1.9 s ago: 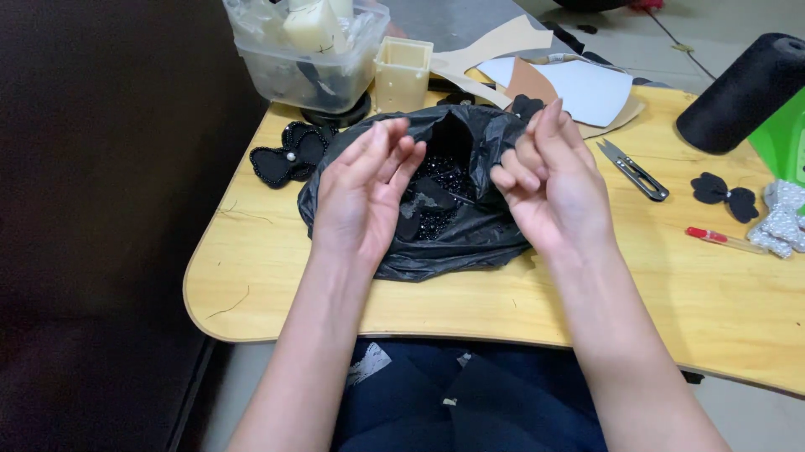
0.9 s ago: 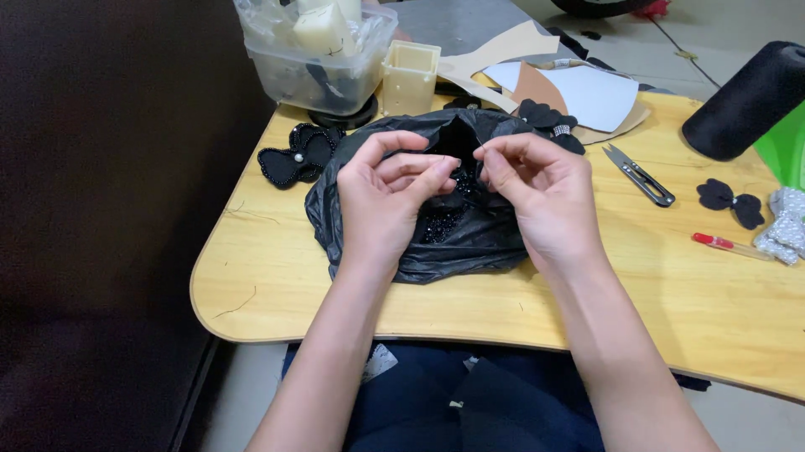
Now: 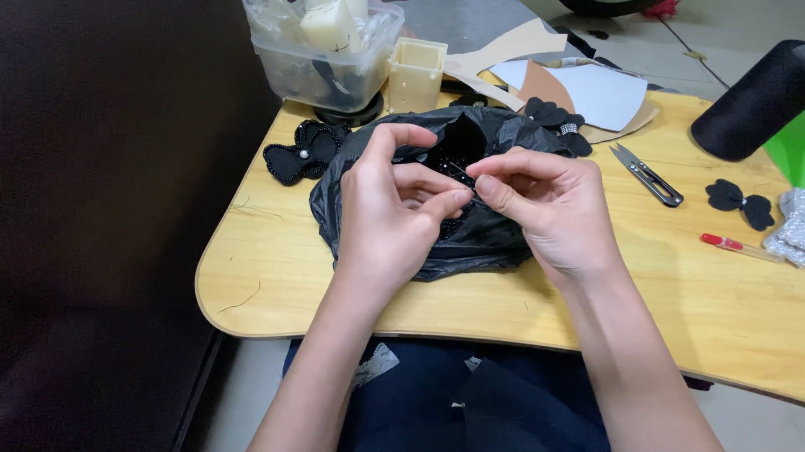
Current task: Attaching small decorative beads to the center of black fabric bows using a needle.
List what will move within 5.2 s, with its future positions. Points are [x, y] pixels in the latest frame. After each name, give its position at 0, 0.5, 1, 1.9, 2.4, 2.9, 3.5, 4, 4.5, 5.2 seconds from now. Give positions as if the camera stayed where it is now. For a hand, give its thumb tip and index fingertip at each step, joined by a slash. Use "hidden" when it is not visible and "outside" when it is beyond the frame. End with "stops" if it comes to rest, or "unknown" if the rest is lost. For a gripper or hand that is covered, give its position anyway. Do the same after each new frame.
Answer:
sewing needle with black thread: [462, 172] [466, 173] [471, 164] [475, 165] [473, 171] [469, 164] [506, 147] [491, 152] [462, 144] hidden
left hand: [462, 193]/[434, 141] [459, 199]/[451, 155] [439, 182]/[436, 162] [423, 193]/[432, 172] [467, 180]/[414, 163] [486, 192]/[429, 184] [462, 202]/[452, 181] [487, 163]/[489, 153] [469, 156]/[470, 154] [459, 200]/[457, 210]
right hand: [469, 180]/[474, 162] [488, 174]/[487, 180] [501, 167]/[494, 181] [506, 171]/[498, 181] [489, 166]/[491, 178] [482, 167]/[484, 175] [503, 161]/[506, 156] [490, 169]/[491, 167] [476, 156]/[469, 153] [645, 100]/[640, 107]

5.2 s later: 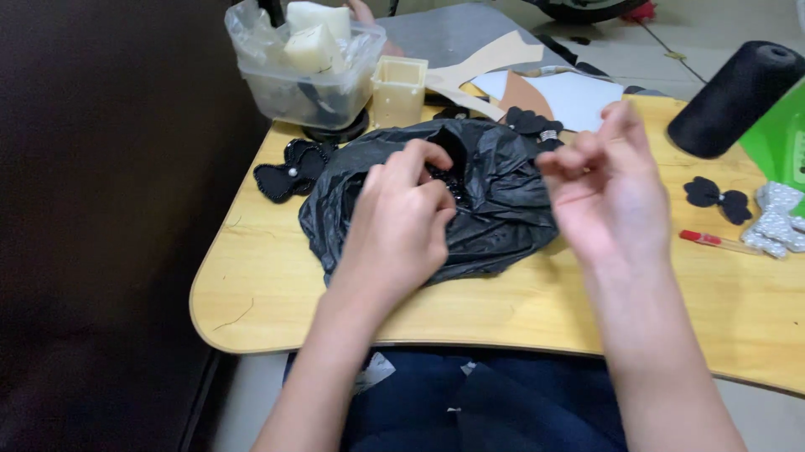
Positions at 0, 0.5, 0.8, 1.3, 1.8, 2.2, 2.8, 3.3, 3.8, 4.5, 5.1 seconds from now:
sewing needle with black thread: hidden hidden hidden [555, 111] [546, 120] [569, 116] [569, 115] [537, 131] [510, 143] [511, 145] [555, 147]
left hand: [442, 210]/[441, 219] [505, 195]/[496, 154] [537, 212]/[525, 219] [412, 181]/[419, 205] [377, 191]/[381, 203] [371, 200]/[380, 208] [380, 204]/[369, 208] [374, 205]/[364, 206] [380, 205]/[374, 205] [378, 206]/[377, 207] [435, 224]/[419, 207]
right hand: [612, 107]/[608, 114] [654, 114]/[651, 130] [567, 115]/[551, 134] [560, 109]/[549, 132] [546, 121]/[537, 138] [560, 126]/[554, 126] [559, 127]/[555, 128] [529, 131]/[519, 130] [513, 150]/[503, 148] [516, 149]/[502, 148] [666, 137]/[657, 130]

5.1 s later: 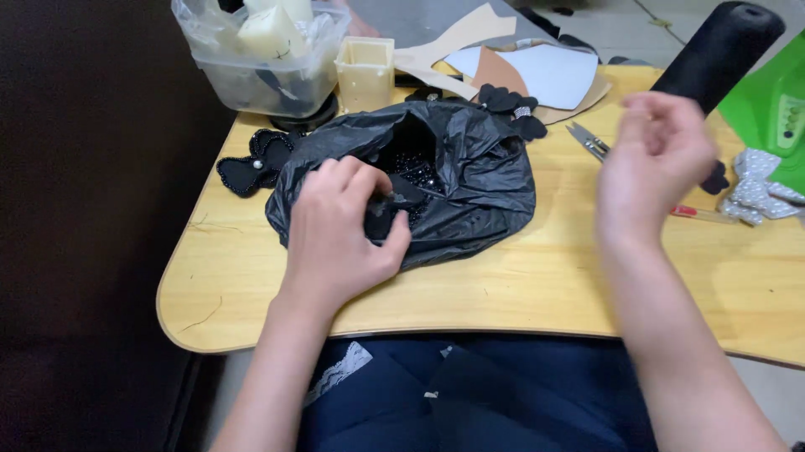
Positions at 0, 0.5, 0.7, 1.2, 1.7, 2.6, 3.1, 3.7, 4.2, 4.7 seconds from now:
sewing needle with black thread: [523, 125] [561, 124] [570, 124] [572, 124] [567, 128] hidden hidden hidden hidden [461, 167]
black fabric bow with rhinestone center and beaded edge: [392, 205] [391, 202] [392, 199] [380, 198] [352, 180] [373, 153] [430, 153] [409, 149] [419, 161] [408, 203]
left hand: [402, 213]/[385, 196] [387, 209]/[379, 173] [392, 214]/[378, 174] [375, 204]/[374, 171] [335, 163]/[336, 147] [362, 135]/[358, 116] [391, 137]/[385, 132] [365, 135]/[357, 131] [374, 140]/[369, 138] [392, 156]/[399, 170]
right hand: [638, 110]/[628, 102] [575, 131]/[561, 129] [585, 131]/[571, 129] [588, 133]/[573, 130] [578, 141]/[568, 140] [483, 120]/[484, 109] [455, 117]/[463, 140] [492, 121]/[470, 128] [450, 140]/[463, 175] [427, 170]/[436, 198]

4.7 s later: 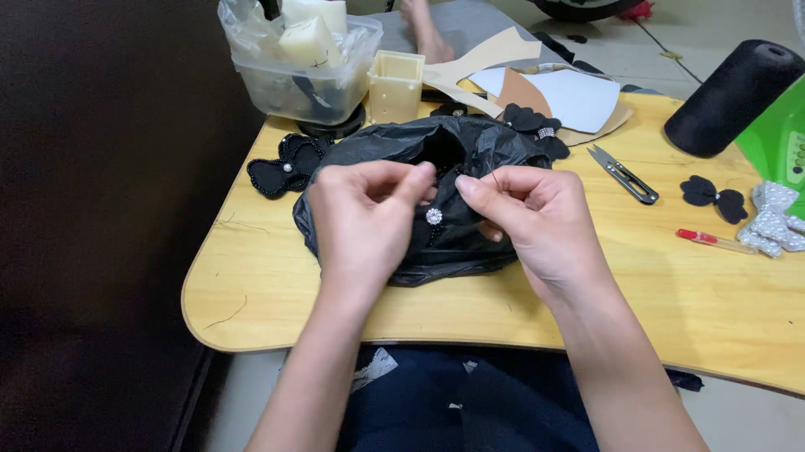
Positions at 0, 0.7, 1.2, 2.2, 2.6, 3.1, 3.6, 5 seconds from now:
black fabric bow with rhinestone center and beaded edge: [435, 213] [431, 210] [448, 190] [458, 183] [452, 178] [462, 180] [444, 208] [469, 229]
left hand: [428, 166]/[432, 181] [444, 163]/[444, 174] [278, 196]/[255, 156] [437, 164]/[445, 188] [429, 163]/[440, 176] [437, 166]/[449, 183] [427, 160]/[432, 164] [460, 190]/[468, 183]
right hand: [462, 182]/[469, 210] [463, 182]/[463, 204] [482, 168]/[495, 201] [512, 141]/[509, 161] [543, 132]/[508, 164] [560, 141]/[512, 164] [485, 166]/[478, 167] [505, 174]/[499, 170]

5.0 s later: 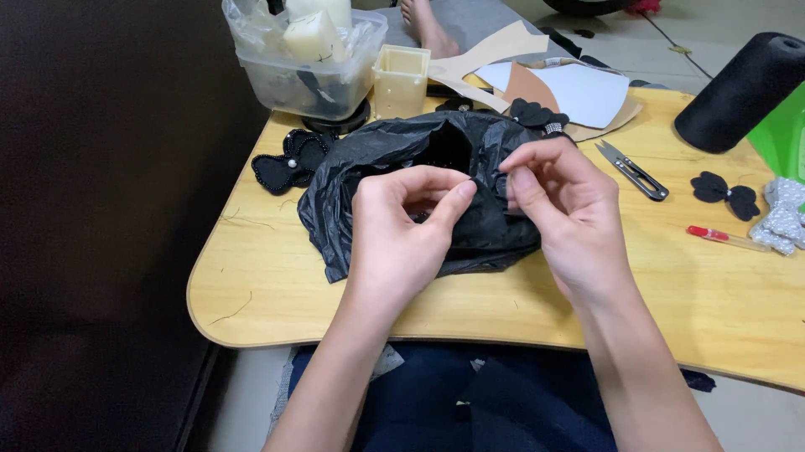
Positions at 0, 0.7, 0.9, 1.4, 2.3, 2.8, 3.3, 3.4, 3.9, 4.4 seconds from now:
sewing needle with black thread: [503, 175] [489, 189] [489, 189] [488, 189] [487, 189] [484, 191] [479, 182] [481, 182] [475, 177] [465, 174]
left hand: [467, 184]/[475, 177] [474, 194]/[490, 196] [474, 193]/[489, 200] [473, 192]/[488, 199] [476, 196]/[491, 196] [472, 196]/[487, 197] [469, 192]/[485, 191] [473, 193]/[486, 193] [470, 190]/[481, 192] [454, 186]/[464, 182]
right hand: [512, 168]/[506, 164] [498, 175]/[494, 179] [499, 175]/[494, 179] [495, 178]/[491, 181] [489, 183]/[488, 182] [488, 187]/[487, 186] [483, 184]/[483, 177] [485, 185]/[483, 177] [484, 181]/[480, 168] [481, 175]/[471, 160]

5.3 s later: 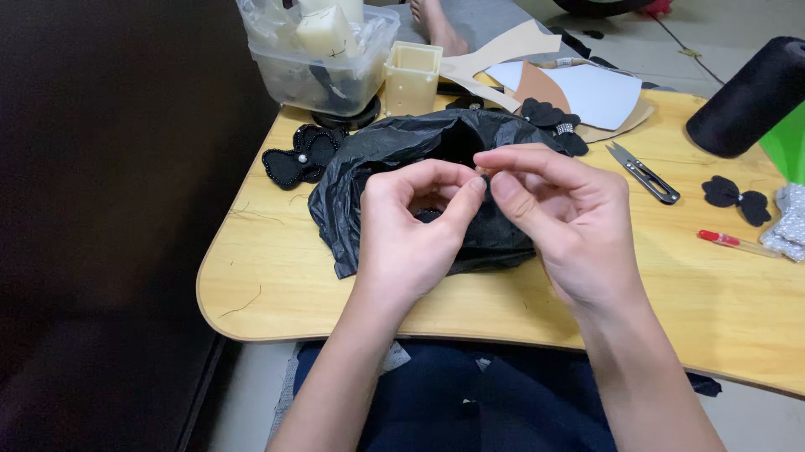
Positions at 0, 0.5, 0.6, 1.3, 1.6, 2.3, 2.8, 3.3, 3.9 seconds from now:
sewing needle with black thread: [483, 171] hidden hidden hidden [647, 114] hidden hidden hidden hidden
black fabric bow with rhinestone center and beaded edge: [484, 226] [474, 235] [474, 235] [463, 226] [388, 207] [356, 210] [451, 250] [538, 258] [518, 278]
left hand: [479, 181]/[487, 186] [468, 182]/[476, 184] [465, 189]/[475, 184] [440, 191]/[448, 199] [377, 176]/[381, 183] [337, 182]/[346, 190] [460, 211]/[468, 213] [512, 208]/[525, 210] [442, 202]/[445, 199]
right hand: [493, 180]/[482, 161] [469, 199]/[470, 171] [469, 195]/[468, 174] [538, 165]/[535, 165] [640, 122]/[611, 145] [556, 143]/[551, 156] [601, 122]/[589, 140] [536, 149]/[527, 153] [507, 187]/[497, 191]

